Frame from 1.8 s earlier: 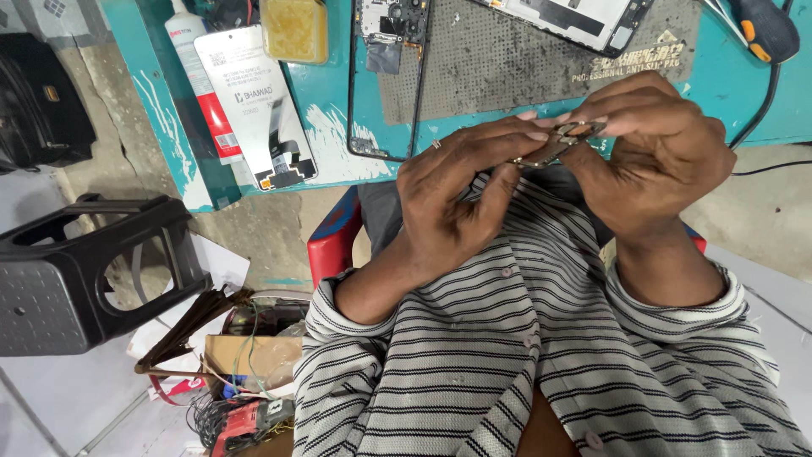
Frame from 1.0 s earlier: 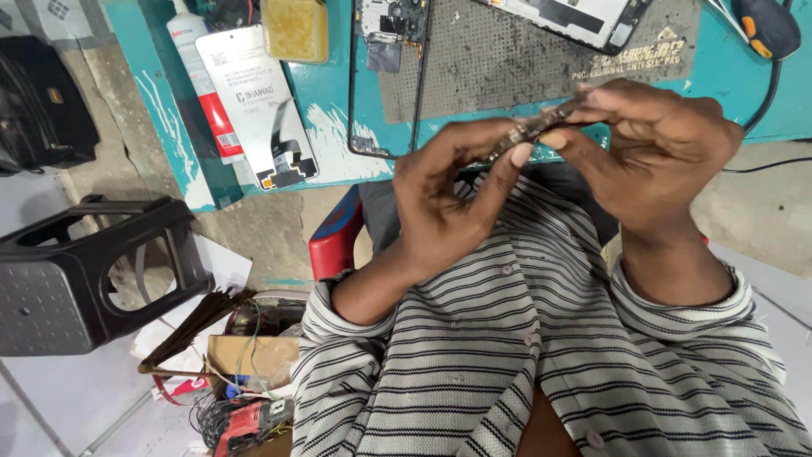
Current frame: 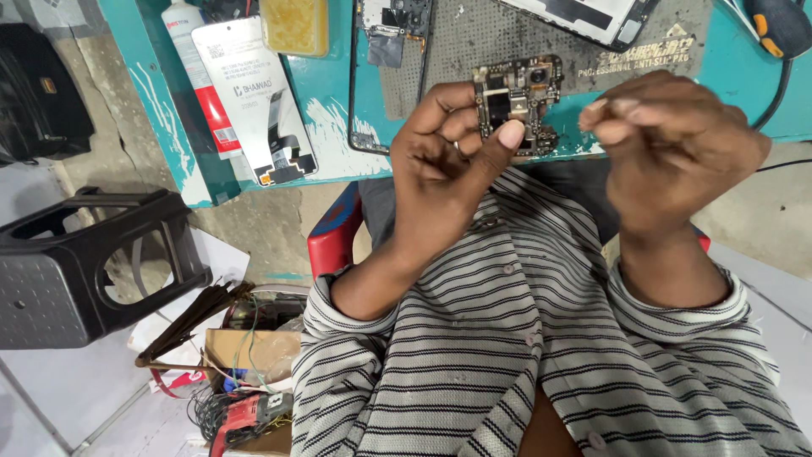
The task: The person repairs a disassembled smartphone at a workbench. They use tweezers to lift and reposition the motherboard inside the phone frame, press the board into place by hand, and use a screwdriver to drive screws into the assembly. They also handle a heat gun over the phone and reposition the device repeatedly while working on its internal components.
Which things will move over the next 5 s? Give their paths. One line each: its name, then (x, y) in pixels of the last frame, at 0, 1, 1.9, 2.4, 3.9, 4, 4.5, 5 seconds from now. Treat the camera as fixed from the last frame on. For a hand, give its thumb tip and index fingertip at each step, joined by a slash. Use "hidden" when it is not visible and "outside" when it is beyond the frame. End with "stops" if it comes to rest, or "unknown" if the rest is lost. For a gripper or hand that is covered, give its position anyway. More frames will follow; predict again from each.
small phone motherboard: (518, 104) (585, 74) (508, 139) (534, 170) (466, 107) (421, 108) (389, 130) (359, 134)
left hand: (512, 134)/(496, 113) (557, 101)/(543, 62) (503, 153)/(484, 115) (520, 179)/(507, 146) (473, 120)/(452, 87) (414, 136)/(394, 95) (382, 151)/(373, 114) (343, 188)/(289, 109)
right hand: (596, 116)/(622, 104) (585, 92)/(614, 83) (524, 147)/(561, 144) (541, 173)/(578, 170) (489, 132)/(507, 108) (470, 145)/(486, 129) (431, 191)/(450, 149) (404, 184)/(430, 159)

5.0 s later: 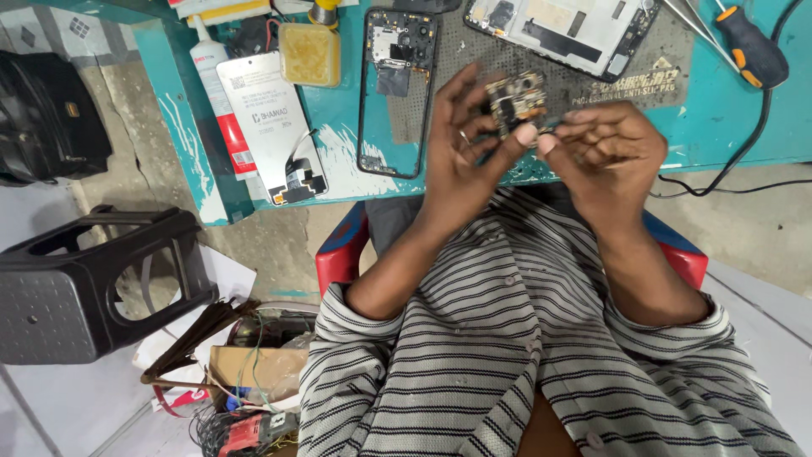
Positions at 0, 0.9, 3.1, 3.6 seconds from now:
small phone motherboard: (519, 102) (515, 117) (513, 127) (513, 127)
phone display frame with silver backplate: (560, 28) (573, 39) (558, 202) (547, 205)
dark brown bottle: hidden hidden (650, 47) (614, 84)
left hand: (521, 135)/(483, 79) (494, 137)/(481, 109) (533, 228)/(553, 177) (527, 227)/(545, 178)
right hand: (545, 141)/(572, 119) (597, 99)/(647, 48) (710, 37)/(686, 18) (632, 82)/(603, 78)

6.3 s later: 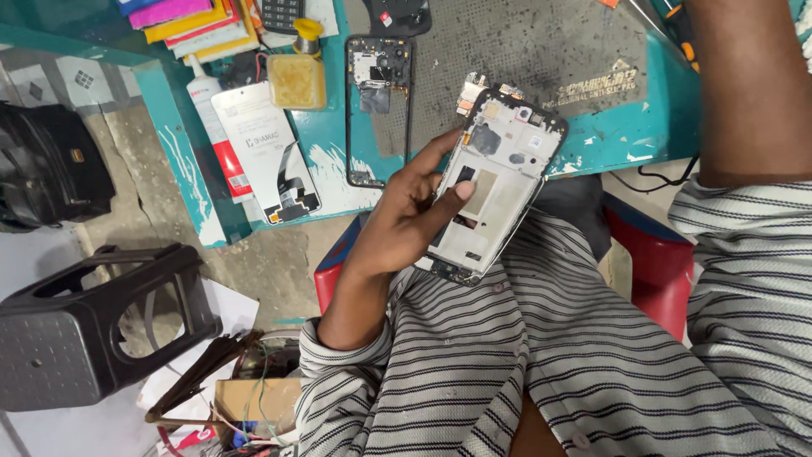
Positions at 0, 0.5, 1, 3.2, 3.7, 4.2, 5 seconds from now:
phone display frame with silver backplate: (491, 187) (486, 178) (499, 200) (502, 145) (510, 149) (481, 157) (481, 163)
green toothbrush: hidden hidden (560, 87) (666, 28) hidden hidden hidden
long flat metal tweezers: (652, 23) (652, 23) hidden hidden hidden hidden (694, 67)
left hand: (471, 188)/(477, 130) (468, 181)/(472, 117) (484, 191)/(494, 132) (479, 147)/(467, 86) (481, 162)/(470, 101) (465, 159)/(453, 112) (463, 159)/(453, 108)

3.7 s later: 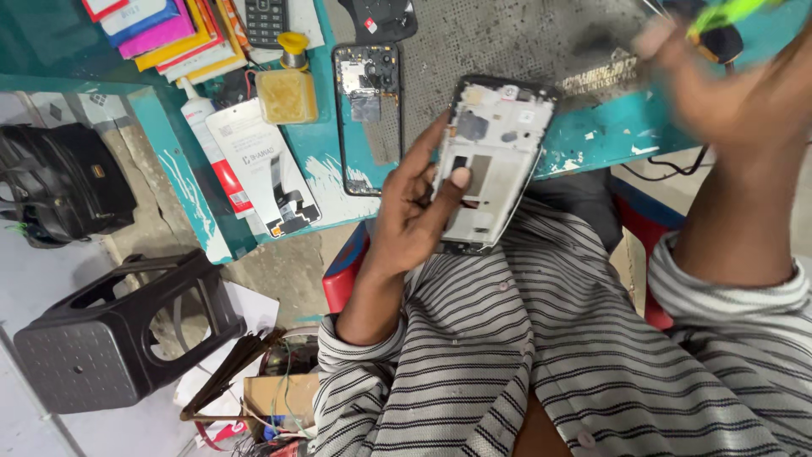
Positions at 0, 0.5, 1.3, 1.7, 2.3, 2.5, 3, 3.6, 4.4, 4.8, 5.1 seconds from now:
phone display frame with silver backplate: (490, 163) (461, 172) (461, 178) (468, 182) (506, 212) (504, 222) (501, 220) stops
long flat metal tweezers: hidden hidden (679, 64) (659, 59) (650, 227) (630, 237) (626, 220) (624, 216) stops
left hand: (461, 177)/(447, 116) (444, 175)/(432, 127) (442, 176)/(430, 124) (449, 181)/(436, 123) (484, 219)/(478, 144) (485, 230)/(478, 154) (489, 230)/(482, 155) (488, 228)/(483, 146) stops

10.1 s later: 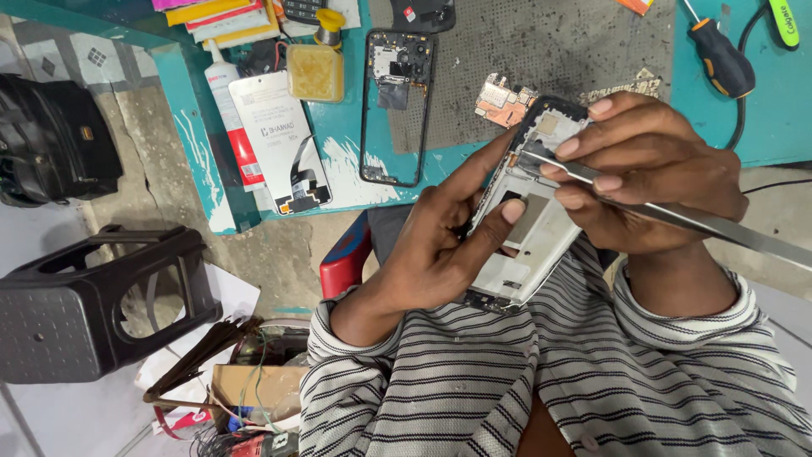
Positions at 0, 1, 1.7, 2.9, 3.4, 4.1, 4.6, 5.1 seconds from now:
small phone motherboard: (505, 100) (505, 100) (505, 100) (505, 106) (523, 111) (624, 88) (732, 92) (557, 78)
phone display frame with silver backplate: (528, 204) (526, 210) (503, 224) (423, 165) (442, 169) (477, 167) (489, 195) (473, 200)
long flat metal tweezers: (666, 212) (683, 206) (676, 218) (596, 30) stops
left hand: (518, 212)/(516, 135) (517, 206)/(529, 118) (500, 212)/(513, 112) (408, 165)/(385, 114) (420, 165)/(403, 111) (452, 166)/(440, 105) (456, 180)/(468, 134) (454, 189)/(458, 141)
right hand: (559, 197)/(600, 182) (570, 173)/(635, 165) (559, 173)/(624, 170) (521, 135)/(530, 104) (528, 137)/(539, 110) (634, 144)/(623, 102) (775, 143)/(695, 104) (584, 89)/(603, 60)

